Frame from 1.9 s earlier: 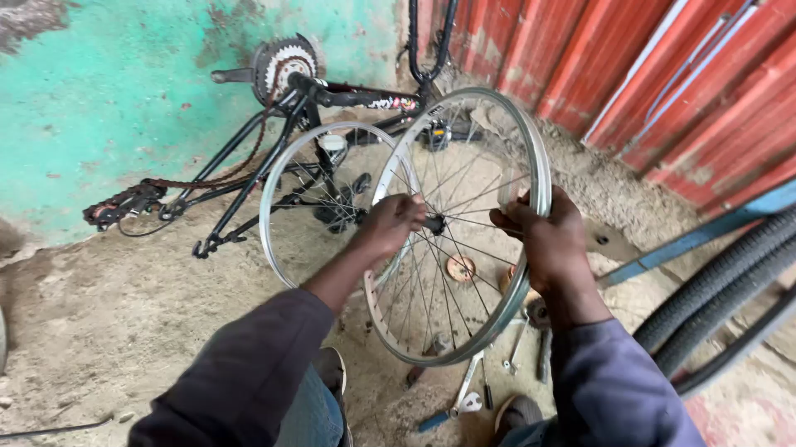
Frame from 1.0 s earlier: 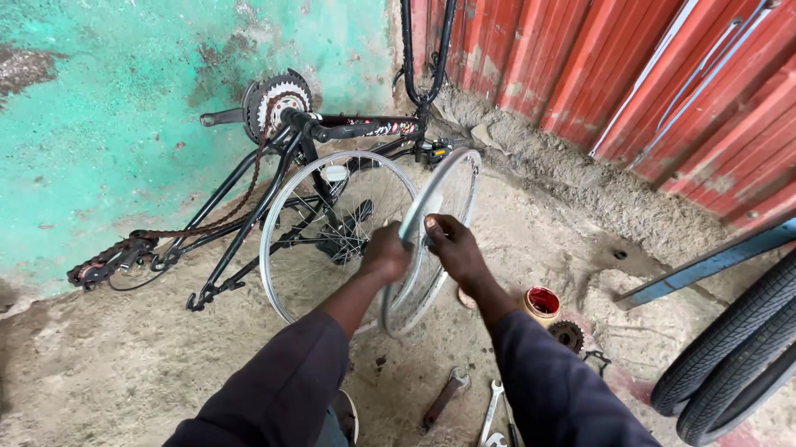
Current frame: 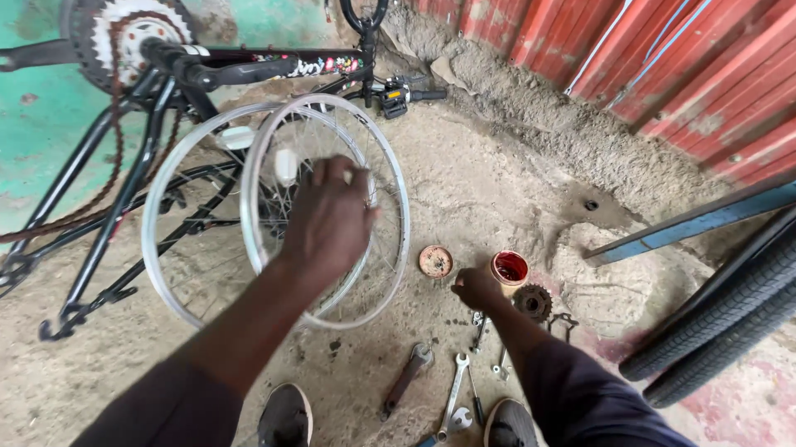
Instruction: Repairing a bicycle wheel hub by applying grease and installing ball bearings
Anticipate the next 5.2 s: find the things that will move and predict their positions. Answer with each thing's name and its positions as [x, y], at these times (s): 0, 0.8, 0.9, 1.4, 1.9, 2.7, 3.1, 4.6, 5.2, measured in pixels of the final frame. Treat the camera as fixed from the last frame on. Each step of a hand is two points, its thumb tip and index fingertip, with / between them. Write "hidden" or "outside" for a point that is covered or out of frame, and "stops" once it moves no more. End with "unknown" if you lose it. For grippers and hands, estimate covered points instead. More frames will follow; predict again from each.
round orange jar lid: [435, 261] [435, 261] [435, 261] [435, 261] [435, 261] [435, 261] [438, 272] [468, 226] [471, 231]
bunch of small steel ball bearings: hidden [438, 295] [438, 295] [438, 295] [438, 295] [438, 295] [433, 283] [459, 242] hidden
left hand: [368, 209]/[359, 178] [404, 336]/[399, 330] [414, 333]/[408, 330] [416, 311]/[411, 311] [419, 318]/[411, 319] [416, 315]/[411, 324] [413, 259]/[425, 282] [439, 223]/[458, 224] [461, 239]/[461, 227]
right hand: [455, 291]/[459, 289] [458, 305]/[471, 292] [469, 309]/[473, 291] [443, 300]/[449, 294] [444, 299]/[453, 301] [450, 301]/[459, 303] [449, 290]/[453, 296] [490, 244]/[471, 245] [468, 244]/[458, 245]

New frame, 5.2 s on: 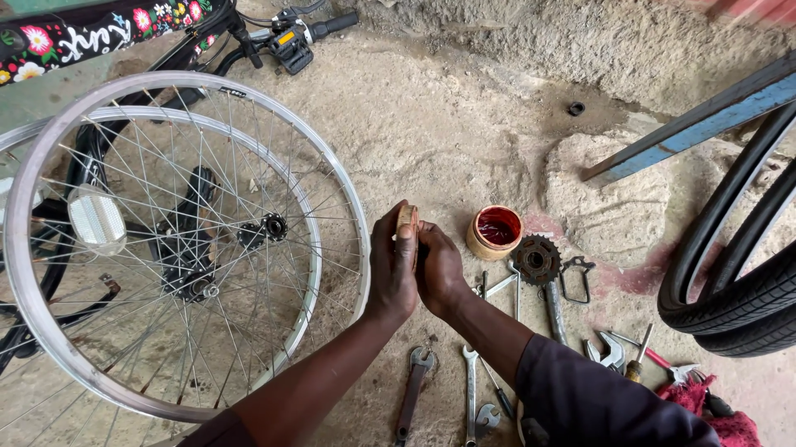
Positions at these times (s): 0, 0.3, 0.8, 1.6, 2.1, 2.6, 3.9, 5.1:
round orange jar lid: [407, 225] [399, 224] [434, 252] [393, 232] [401, 263] [420, 326] [383, 359] [383, 359]
left hand: [404, 230]/[403, 204] [399, 228]/[400, 198] [459, 265]/[438, 210] [381, 226]/[396, 190] [384, 255]/[391, 265] [407, 329]/[402, 318] unknown
right hand: [419, 226]/[407, 230] [411, 223]/[399, 230] [412, 230]/[399, 231] [412, 233]/[400, 234] [421, 260]/[423, 293] [461, 279]/[455, 281] [454, 432]/outside outside

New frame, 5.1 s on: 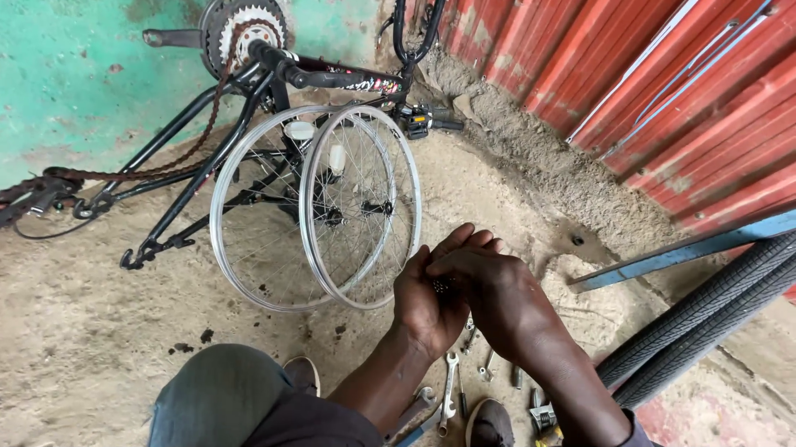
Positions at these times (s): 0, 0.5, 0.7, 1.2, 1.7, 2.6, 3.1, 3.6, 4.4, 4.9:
bunch of small steel ball bearings: [440, 287] [439, 282] [439, 282] hidden hidden hidden hidden [457, 313] [456, 308] hidden
left hand: [425, 249]/[470, 226] [419, 245]/[463, 222] [417, 242]/[462, 221] [441, 251]/[499, 245] [426, 247]/[469, 240] [477, 268]/[474, 223] [449, 263]/[491, 226] [429, 253]/[483, 256] [420, 245]/[459, 282] [359, 223]/[388, 267]
right hand: [449, 276]/[432, 276] [481, 253]/[451, 246] [525, 228]/[470, 228] [469, 256]/[430, 213] [472, 237]/[469, 178] [449, 265]/[453, 253] [446, 269]/[446, 194] [566, 253]/[482, 171] [630, 187]/[603, 184] [439, 340]/[442, 358]

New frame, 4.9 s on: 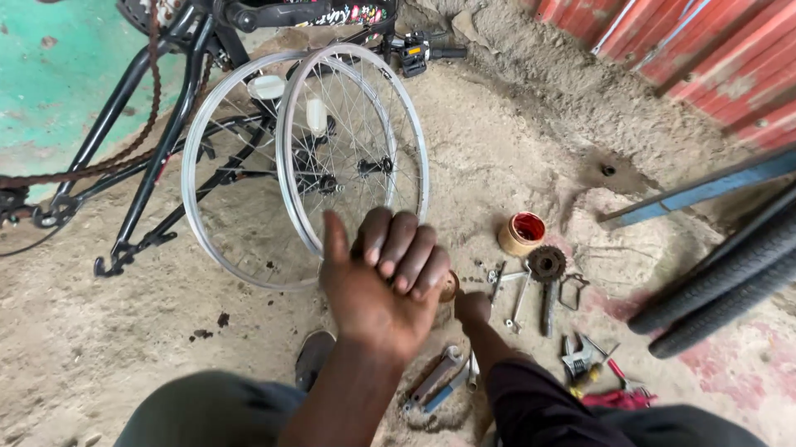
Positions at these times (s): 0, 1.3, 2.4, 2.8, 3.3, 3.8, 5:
round orange jar lid: [448, 287] [430, 209] [445, 204] [549, 152] [457, 316] [453, 324] [453, 324]
bunch of small steel ball bearings: hidden [408, 235] [411, 232] [406, 250] [379, 261] [409, 257] [377, 257]
left hand: [321, 206]/[364, 262] [359, 193]/[406, 157] [373, 201]/[395, 186] [366, 198]/[404, 157] [340, 199]/[384, 155] [328, 206]/[417, 153] [273, 216]/[366, 142]
right hand: [459, 291]/[464, 309] [470, 232]/[486, 199] [493, 241]/[505, 206] [563, 187]/[571, 184] [476, 315]/[475, 321] [484, 183]/[434, 191] [429, 274]/[392, 256]

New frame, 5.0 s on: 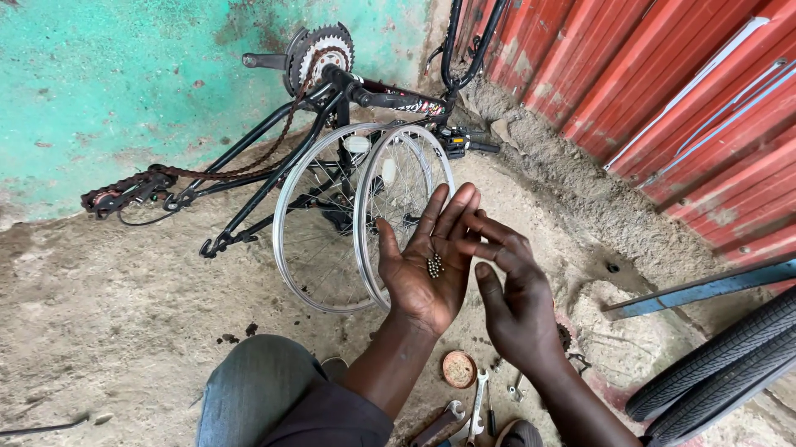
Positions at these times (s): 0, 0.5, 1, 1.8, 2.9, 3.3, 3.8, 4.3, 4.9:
bunch of small steel ball bearings: [435, 264] hidden hidden [441, 282] hidden hidden hidden [452, 381] [452, 381]
left hand: [371, 223]/[444, 187] [432, 258]/[467, 222] [430, 237]/[486, 234] [422, 247]/[465, 226] [488, 280]/[472, 297] [475, 326]/[461, 316] [463, 333]/[448, 318] [471, 341]/[459, 326] [423, 393]/[437, 385]
right hand: [477, 273]/[456, 255] [454, 270]/[418, 224] [463, 279]/[506, 244] [557, 256]/[513, 234] [450, 319]/[434, 324] [469, 368]/[471, 379] [450, 375]/[451, 378] [514, 384]/[534, 394] [566, 370]/[569, 378]

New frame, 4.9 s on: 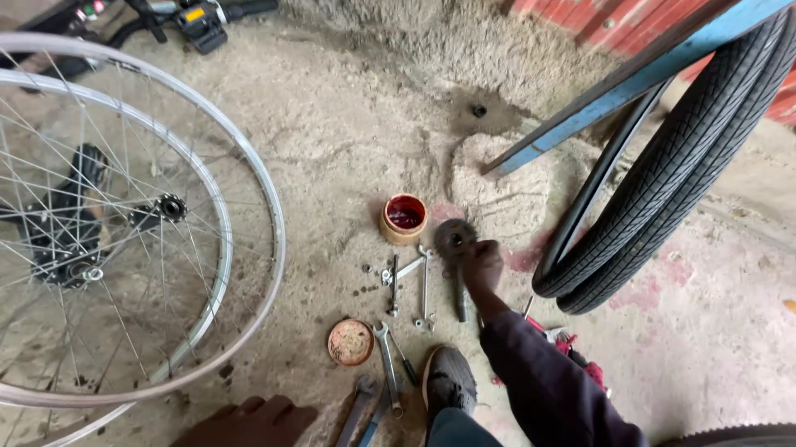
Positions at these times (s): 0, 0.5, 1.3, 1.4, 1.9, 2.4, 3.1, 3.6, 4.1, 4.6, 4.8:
silver spoked front wheel: [87, 217] [87, 217] [87, 217] [87, 217] [87, 217] [87, 217] [81, 226] [69, 232] [88, 228] [84, 225] [80, 228]
jar of red grease: [403, 219] [403, 219] [403, 219] [403, 219] [403, 219] [403, 219] [403, 219] [403, 219] [413, 236] [405, 235] [404, 233]
dark freewheel sprocket: [454, 238] [516, 264] [496, 258] stops
metal crank arm with pedal: [463, 298] [472, 279] [509, 298] stops
left hand: outside/[314, 415] [393, 342]/[382, 328] [353, 335]/[349, 329] [344, 336]/[339, 332] [321, 355]/[316, 346] [298, 282]/[296, 291] [229, 204]/[207, 184] [162, 215]/[112, 163] [162, 235]/[145, 226] stops
right hand: [471, 247]/[477, 252] [515, 282]/[529, 299] [455, 266]/[456, 268] [457, 267]/[458, 268] [370, 353]/[367, 340] [378, 327]/[378, 321] [371, 340]/[376, 327] [389, 249]/[438, 212] [400, 257]/[436, 217] [413, 263]/[411, 224] [414, 267]/[413, 220]

